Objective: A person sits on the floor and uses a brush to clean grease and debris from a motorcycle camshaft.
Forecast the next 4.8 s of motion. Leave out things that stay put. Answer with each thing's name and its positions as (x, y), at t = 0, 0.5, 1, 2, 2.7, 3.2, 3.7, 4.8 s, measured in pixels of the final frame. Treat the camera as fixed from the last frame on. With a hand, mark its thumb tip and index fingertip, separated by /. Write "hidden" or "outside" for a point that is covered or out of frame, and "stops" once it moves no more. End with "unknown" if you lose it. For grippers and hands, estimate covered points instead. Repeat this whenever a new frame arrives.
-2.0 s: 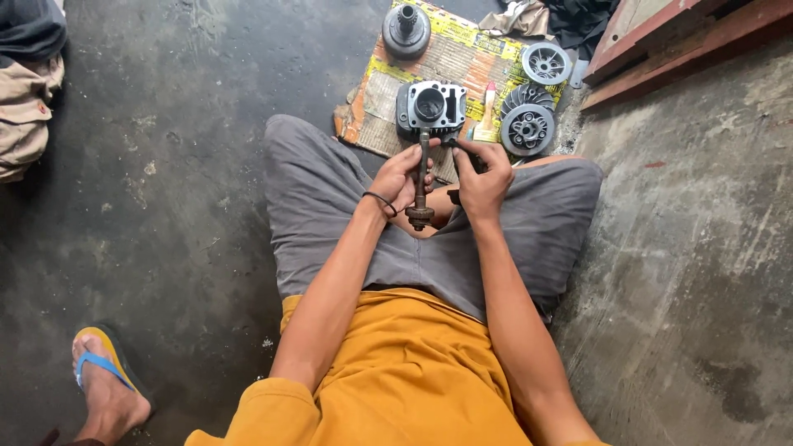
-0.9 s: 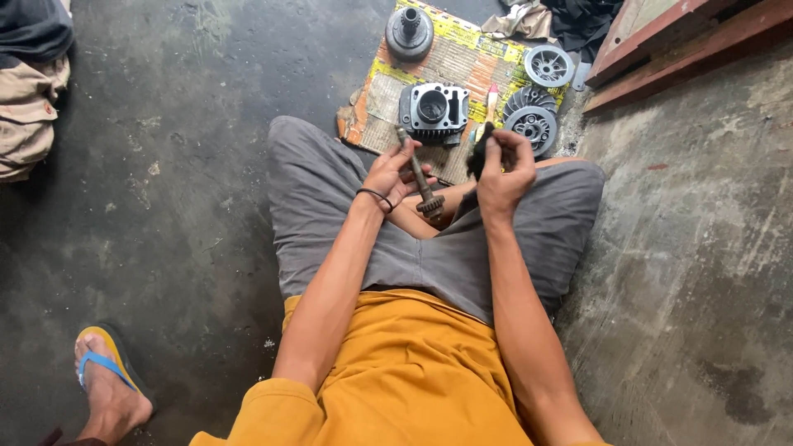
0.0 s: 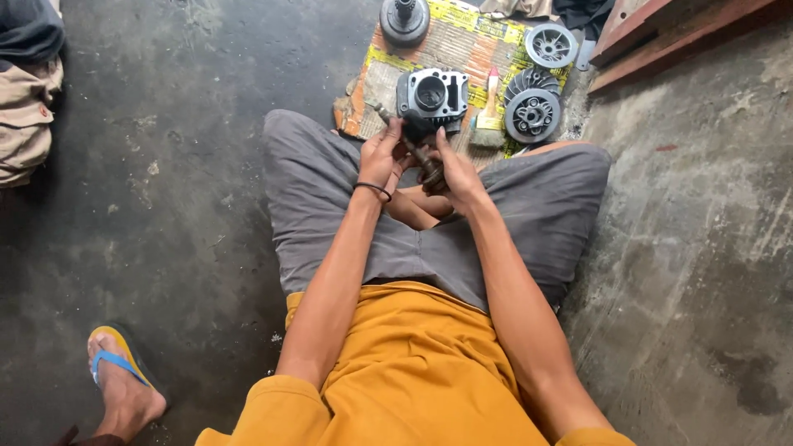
metal camshaft with gear: (413, 149) (485, 106) (480, 114) (442, 166) (451, 127) (442, 115) (447, 136) (464, 135)
small black rag: (419, 126) (430, 128) (444, 146) (419, 134) (426, 134) (430, 135) (454, 140) (445, 141)
left hand: (393, 121)/(404, 121) (417, 130)/(413, 120) (445, 142)/(445, 136) (435, 152)/(423, 132) (399, 131)/(411, 134) (422, 129)/(425, 125) (437, 135)/(441, 137) (440, 152)/(443, 145)
right hand: (441, 128)/(421, 158) (493, 119)/(474, 112) (468, 128)/(471, 128) (453, 162)/(462, 189) (459, 141)/(449, 158) (453, 135)/(441, 154) (450, 160)/(438, 172) (439, 172)/(458, 174)

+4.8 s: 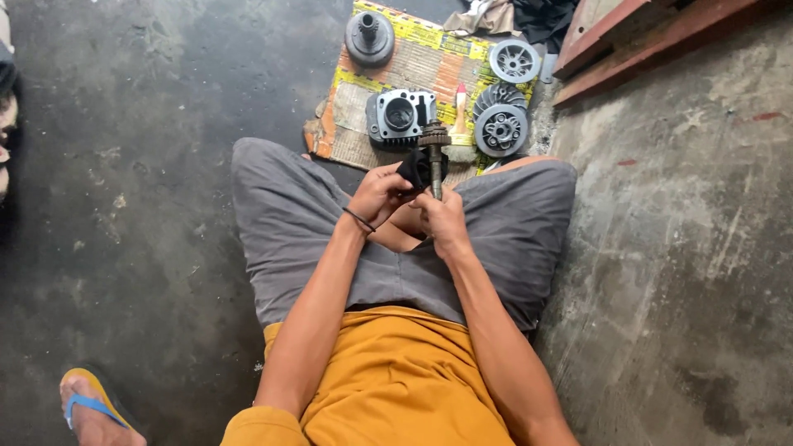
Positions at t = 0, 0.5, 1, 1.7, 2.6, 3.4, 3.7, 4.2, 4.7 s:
metal camshaft with gear: (435, 165) (423, 174) (416, 177) (418, 174) (414, 173) (409, 169) (421, 165) (421, 164) (409, 174)
small black rag: (418, 170) (408, 185) (412, 182) (413, 177) (408, 175) (407, 169) (409, 169) (414, 167) (406, 169)
left hand: (414, 180)/(416, 174) (410, 171)/(410, 172) (405, 167)/(414, 175) (408, 168)/(409, 162) (405, 161)/(408, 157) (392, 156)/(407, 161) (377, 154)/(405, 152) (417, 174)/(417, 160) (405, 160)/(406, 161)
right hand: (413, 201)/(431, 202) (404, 211)/(418, 210) (407, 206)/(415, 211) (403, 207)/(412, 211) (402, 206)/(412, 207) (407, 190)/(416, 203) (416, 184)/(424, 199) (413, 187)/(422, 198) (397, 193)/(411, 204)

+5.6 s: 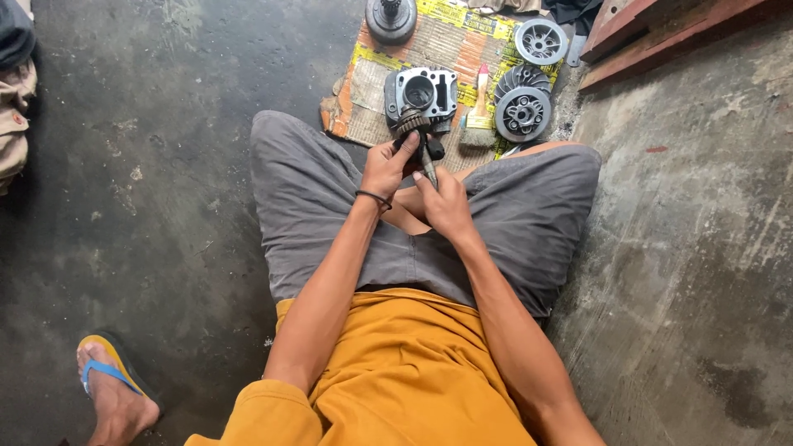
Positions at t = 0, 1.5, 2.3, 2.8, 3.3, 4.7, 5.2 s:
left hand: (416, 132)/(420, 146) (418, 137)/(419, 140) (417, 122)/(422, 138) (419, 126)/(426, 138) (409, 127)/(427, 130) (425, 139)/(416, 143) (415, 138)/(421, 143)

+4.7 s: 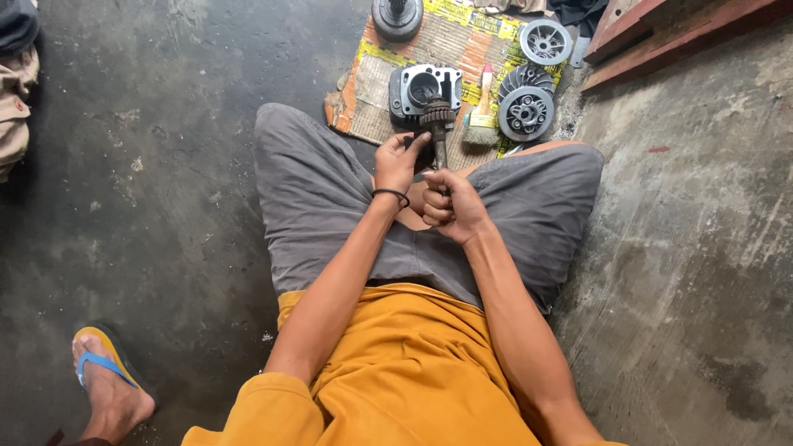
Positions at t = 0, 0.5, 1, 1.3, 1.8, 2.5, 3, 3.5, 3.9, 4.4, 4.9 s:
small black rag: (425, 150) (426, 144) (431, 138) (436, 141) (431, 137) (431, 140) (440, 143) (431, 142) (435, 141) (432, 143) (426, 136)
right hand: (431, 173)/(447, 188) (427, 171)/(445, 188) (431, 171)/(449, 187) (422, 174)/(442, 190) (421, 169)/(430, 189) (434, 176)/(439, 192) (415, 182)/(440, 193) (429, 175)/(438, 193) (418, 179)/(438, 191) (420, 172)/(432, 198) (422, 159)/(436, 185)

